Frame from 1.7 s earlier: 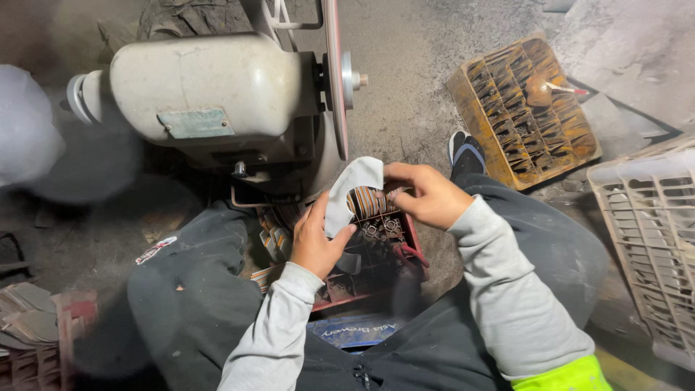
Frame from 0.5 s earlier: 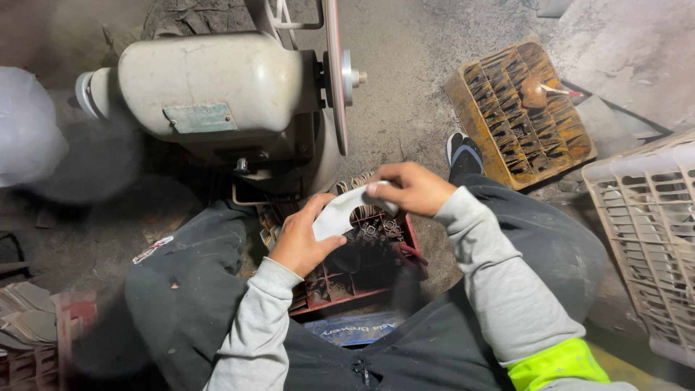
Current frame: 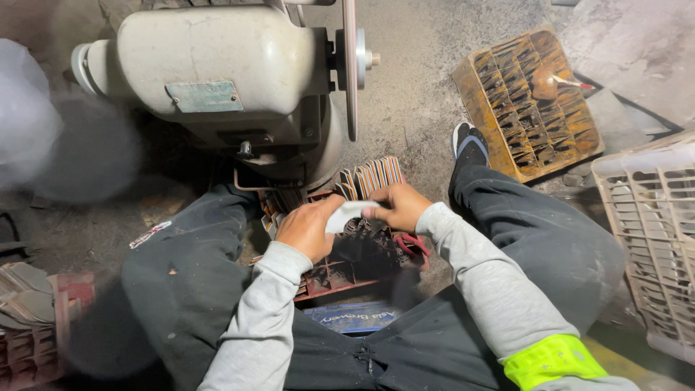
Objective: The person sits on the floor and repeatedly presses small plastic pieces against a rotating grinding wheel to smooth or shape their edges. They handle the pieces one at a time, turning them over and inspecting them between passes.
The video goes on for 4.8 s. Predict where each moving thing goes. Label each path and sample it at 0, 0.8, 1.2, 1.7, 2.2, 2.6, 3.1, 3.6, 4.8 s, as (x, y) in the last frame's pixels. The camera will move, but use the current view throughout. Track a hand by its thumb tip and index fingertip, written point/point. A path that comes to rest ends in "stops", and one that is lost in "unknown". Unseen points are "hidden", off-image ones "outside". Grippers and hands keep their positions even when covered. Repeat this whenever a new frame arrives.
white curved plastic piece: (347, 211) (368, 218) (382, 231) stops
orange and gray curved plastic piece: hidden (332, 214) (332, 211) (360, 220) (360, 157) (352, 141) (363, 172) (373, 162) (358, 153)
left hand: (332, 232)/(340, 210) (340, 226)/(330, 199) (337, 224)/(327, 198) (351, 233)/(341, 196) (371, 200)/(371, 188) (364, 179)/(367, 163) (343, 211)/(337, 185) (349, 207)/(344, 177) (367, 206)/(368, 186)
right hand: (364, 215)/(365, 214) (388, 235)/(393, 221) (349, 242)/(348, 231) (387, 208)/(375, 201) (368, 152)/(369, 116) (371, 147)/(355, 106) (372, 192)/(364, 158) (373, 159)/(369, 154) (378, 171)/(360, 130)

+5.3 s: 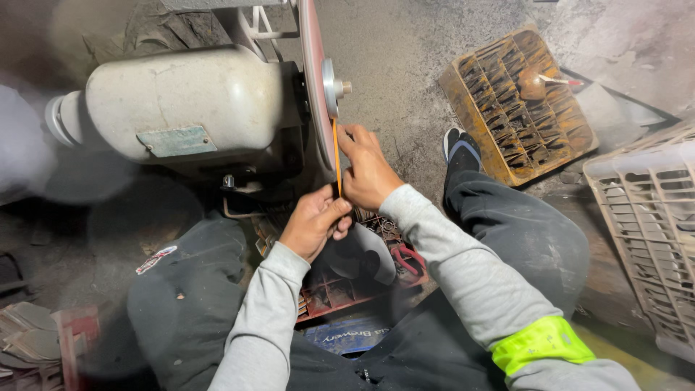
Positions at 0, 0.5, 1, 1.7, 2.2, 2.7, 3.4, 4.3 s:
orange and gray curved plastic piece: (338, 161) (351, 177) (333, 155) (357, 203) (345, 169) (337, 166) (337, 163) (339, 202)
left hand: (347, 201)/(353, 197) (353, 231)/(334, 199) (341, 191)/(343, 183) (379, 252)/(358, 232) (362, 216)/(367, 202) (342, 197)/(355, 191) (351, 209)/(359, 191) (353, 252)/(320, 209)
right hand: (355, 169)/(331, 127) (372, 191)/(349, 159) (350, 160)/(333, 116) (386, 211)/(373, 181) (358, 171)/(345, 142) (353, 168)/(336, 132) (355, 174)/(337, 144) (367, 211)/(352, 191)

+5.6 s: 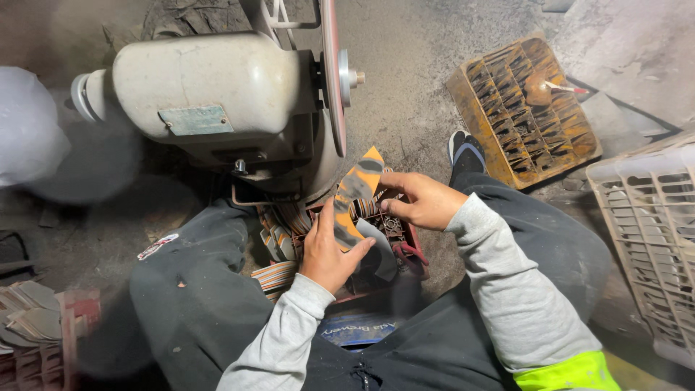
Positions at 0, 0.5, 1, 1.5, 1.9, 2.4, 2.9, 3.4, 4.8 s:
orange and gray curved plastic piece: (353, 192) (365, 194) (383, 192) (357, 156) (346, 144) (365, 194) (367, 191) (364, 214) (354, 198)
left hand: (371, 242)/(332, 194) (373, 250)/(353, 200) (360, 228)/(333, 195) (369, 197)/(375, 191) (346, 171)/(356, 163) (365, 243)/(361, 210) (344, 234)/(334, 194) (340, 219)/(353, 208) (368, 248)/(359, 215)
right hand: (382, 206)/(368, 191) (391, 175)/(379, 154) (389, 198)/(391, 188) (376, 169)/(358, 138) (361, 148)/(346, 114) (401, 203)/(368, 178) (400, 184)/(382, 169) (385, 216)/(372, 203) (391, 207)/(359, 179)

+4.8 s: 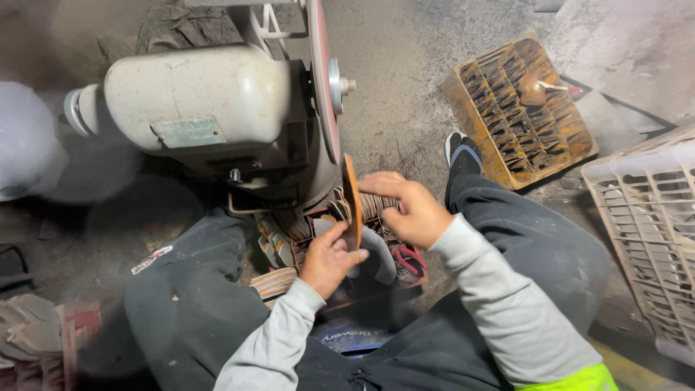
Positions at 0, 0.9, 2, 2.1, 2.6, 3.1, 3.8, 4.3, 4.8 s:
orange and gray curved plastic piece: (353, 202) (345, 172) (349, 205) (353, 204) (341, 155) (353, 193) (343, 156) (357, 196) (339, 155)
left hand: (368, 252)/(359, 219) (362, 230)/(361, 204) (356, 258)/(356, 227) (354, 258)/(349, 228) (350, 189)/(355, 178) (363, 249)/(354, 220) (354, 206)/(360, 188) (343, 245)/(337, 214) (349, 190)/(354, 177)
right hand: (390, 211)/(356, 184) (368, 190)/(342, 151) (367, 235)/(345, 182) (375, 235)/(350, 187) (355, 161)/(336, 119) (376, 218)/(345, 186) (348, 169)/(340, 121) (384, 216)/(359, 184) (355, 163)/(341, 118)

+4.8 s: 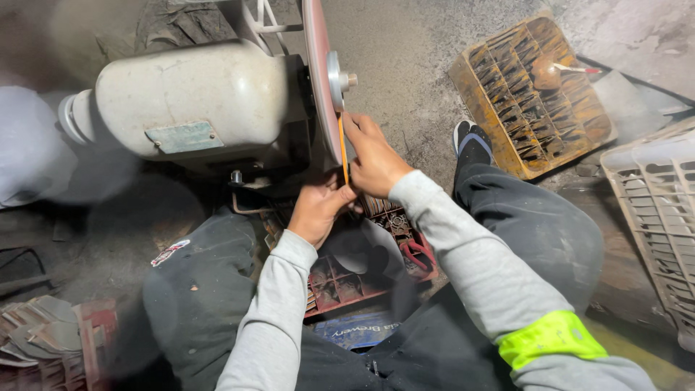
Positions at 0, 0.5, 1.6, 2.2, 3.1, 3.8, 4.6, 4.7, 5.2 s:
orange and gray curved plastic piece: (343, 153) (348, 167) (347, 161) (351, 196) (348, 183) (350, 166) (349, 164) (348, 166) (357, 192)
left hand: (354, 189)/(358, 175) (361, 219)/(366, 205) (366, 199)/(369, 186) (373, 243)/(365, 213) (370, 232)/(370, 211) (373, 220)/(370, 197) (365, 215)/(367, 195) (366, 214)/(368, 196) (351, 237)/(338, 203)
right hand: (360, 161)/(344, 115) (360, 189)/(342, 137) (367, 160)/(347, 124) (375, 199)/(349, 167) (367, 188)/(347, 154) (364, 175)/(348, 143) (364, 174)/(348, 139) (364, 174)/(347, 139) (403, 174)/(382, 165)

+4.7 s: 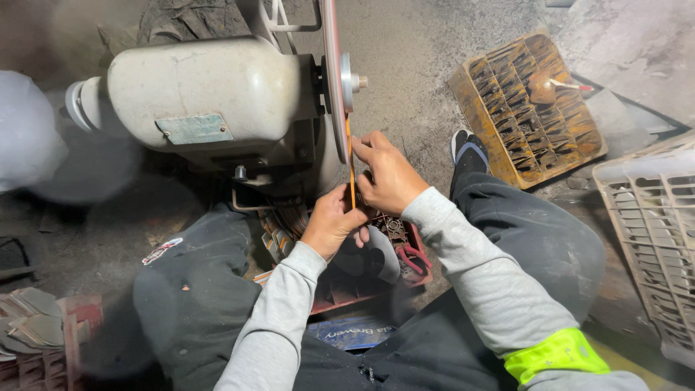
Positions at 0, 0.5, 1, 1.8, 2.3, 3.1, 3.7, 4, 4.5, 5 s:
orange and gray curved plastic piece: (351, 165) (358, 192) (382, 162) (348, 146) (354, 186) (354, 169) (349, 180) (360, 204) (347, 159) (362, 201)
left hand: (366, 213)/(369, 196) (350, 236)/(338, 202) (382, 230)/(351, 191) (354, 175)/(360, 164) (364, 243)/(361, 216) (368, 228)/(366, 191) (363, 243)/(363, 212) (350, 254)/(352, 223) (364, 229)/(363, 199) (350, 251)/(352, 222)
right hand: (366, 173)/(350, 138) (404, 175)/(384, 166) (397, 178)/(401, 172) (364, 143)/(349, 113) (381, 201)/(357, 172) (370, 167)/(352, 141) (376, 194)/(353, 155) (383, 220)/(363, 181) (356, 174)/(341, 139) (376, 220)/(368, 194)

